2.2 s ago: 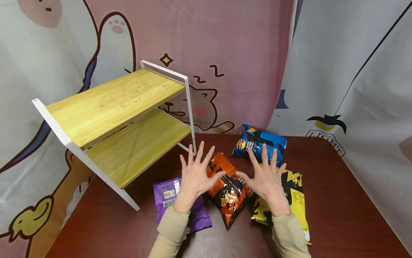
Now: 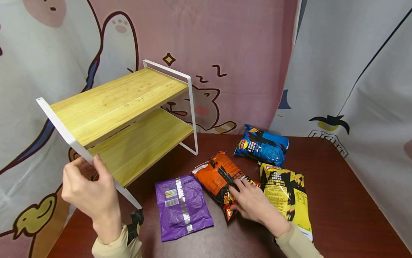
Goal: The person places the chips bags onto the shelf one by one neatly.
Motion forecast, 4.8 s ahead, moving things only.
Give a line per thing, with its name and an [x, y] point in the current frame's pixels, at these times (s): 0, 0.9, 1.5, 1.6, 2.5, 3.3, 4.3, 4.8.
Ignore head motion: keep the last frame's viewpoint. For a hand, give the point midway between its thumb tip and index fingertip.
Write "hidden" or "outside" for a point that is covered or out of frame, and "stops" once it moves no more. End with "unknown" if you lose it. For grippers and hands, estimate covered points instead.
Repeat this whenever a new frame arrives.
orange and black chips bag: [223, 183] [221, 184] [211, 184] [211, 184] [224, 175] [227, 173] [224, 177] [219, 177]
right hand: [234, 199] [232, 200] [233, 192] [233, 191] [258, 170] [250, 166] [236, 178] [238, 178]

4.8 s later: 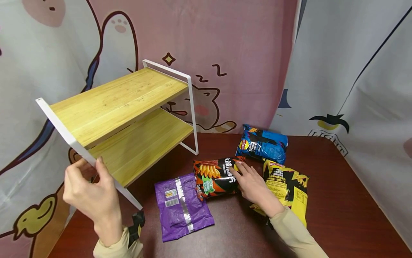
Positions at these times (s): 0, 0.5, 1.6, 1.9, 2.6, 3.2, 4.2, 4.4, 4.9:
orange and black chips bag: [220, 176] [219, 177] [222, 183] [223, 182] [224, 179] [226, 179] [226, 144] [224, 137] [216, 122]
right hand: [238, 178] [223, 183] [232, 183] [236, 183] [220, 189] [226, 184] [235, 154] [234, 146] [229, 132]

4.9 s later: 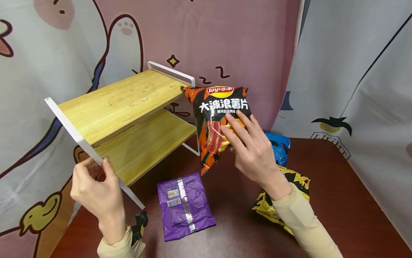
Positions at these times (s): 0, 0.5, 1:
orange and black chips bag: [220, 122] [190, 102] [158, 96]
right hand: [232, 132] [207, 111] [173, 100]

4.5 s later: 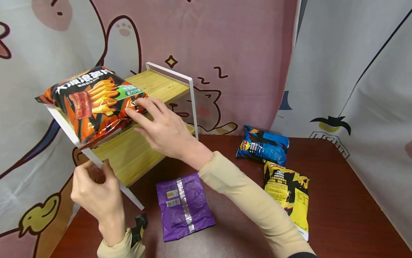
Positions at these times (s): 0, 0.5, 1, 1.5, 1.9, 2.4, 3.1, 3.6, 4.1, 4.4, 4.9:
orange and black chips bag: [94, 102] [87, 98] [90, 98] stops
purple Krax chips bag: [185, 206] [185, 206] [185, 206] [185, 206] [185, 206] [184, 206] [182, 204] [189, 193] [192, 180] [197, 176] [208, 169]
right hand: [134, 119] [126, 118] [140, 119] [182, 125] [201, 145] [194, 202] [195, 214] [208, 200] [210, 186] [213, 180] [226, 171]

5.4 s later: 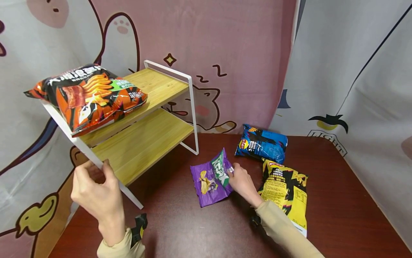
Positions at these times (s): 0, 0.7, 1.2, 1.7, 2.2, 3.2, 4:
right hand: [236, 169] [220, 187] [220, 183] [207, 188] [209, 195] [212, 190] [225, 175]

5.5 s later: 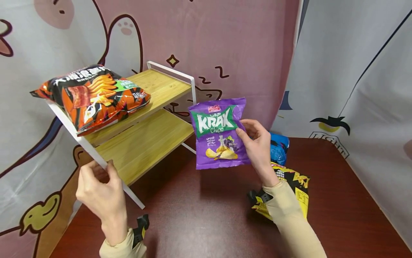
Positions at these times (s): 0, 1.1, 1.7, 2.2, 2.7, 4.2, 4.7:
purple Krax chips bag: [220, 134] [177, 81] [169, 92] [170, 92] [165, 88] [154, 83] [152, 81]
right hand: [243, 125] [203, 61] [190, 70] [180, 110] [179, 104] [172, 104] [168, 106]

